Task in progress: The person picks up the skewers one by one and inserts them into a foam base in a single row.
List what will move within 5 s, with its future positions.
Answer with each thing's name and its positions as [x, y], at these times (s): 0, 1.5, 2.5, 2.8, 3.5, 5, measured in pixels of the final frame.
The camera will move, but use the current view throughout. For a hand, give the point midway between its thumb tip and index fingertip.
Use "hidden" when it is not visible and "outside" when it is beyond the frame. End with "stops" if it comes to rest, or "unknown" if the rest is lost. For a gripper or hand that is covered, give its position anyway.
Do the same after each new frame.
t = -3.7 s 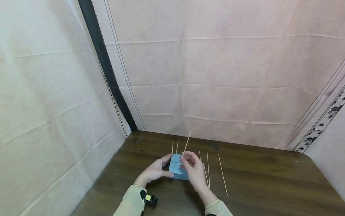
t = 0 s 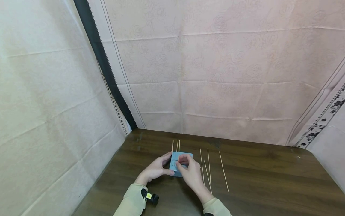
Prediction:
right hand: [176, 161] [178, 158] [191, 159] [202, 161] [220, 170] [221, 169]

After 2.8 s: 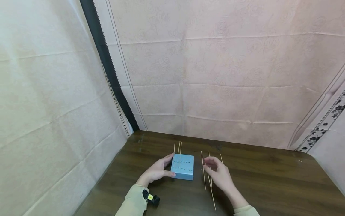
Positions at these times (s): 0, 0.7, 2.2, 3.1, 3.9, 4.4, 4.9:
thin wooden skewer: [222, 161] [224, 174] [222, 168] [203, 150] [190, 152] [189, 152] [186, 155]
right hand: [203, 163] [221, 173] [222, 171] [198, 153] [184, 161] [182, 161] [181, 163]

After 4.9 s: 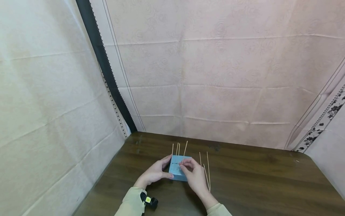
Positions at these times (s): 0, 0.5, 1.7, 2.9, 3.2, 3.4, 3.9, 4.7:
right hand: [179, 164] [179, 165] [179, 166] [179, 167] [178, 167] [179, 167] [193, 162] [207, 168]

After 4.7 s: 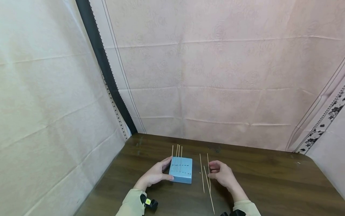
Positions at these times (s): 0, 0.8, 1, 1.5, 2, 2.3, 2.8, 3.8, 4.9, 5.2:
thin wooden skewer: [209, 172] [211, 173] [212, 174] [212, 175] [213, 176] [214, 175] [214, 175] [214, 172] [209, 162] [206, 158]
right hand: [207, 170] [209, 172] [210, 172] [210, 172] [211, 172] [211, 171] [212, 171] [212, 169] [206, 161] [202, 158]

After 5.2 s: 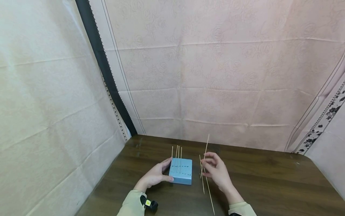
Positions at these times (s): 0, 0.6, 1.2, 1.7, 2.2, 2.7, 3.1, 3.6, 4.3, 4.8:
thin wooden skewer: [205, 156] [197, 153] [189, 155] [188, 157] [186, 158] [184, 160] stops
right hand: [202, 159] [192, 159] [185, 161] [184, 162] [183, 164] [181, 167] [181, 168] [181, 168] [181, 170] [181, 171]

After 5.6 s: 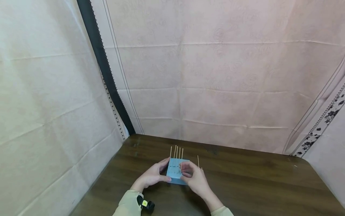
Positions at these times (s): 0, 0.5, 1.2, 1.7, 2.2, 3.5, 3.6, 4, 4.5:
right hand: [179, 172] [188, 164] [196, 167] [199, 172] [203, 184] [205, 192] [205, 192] [207, 191] [210, 187]

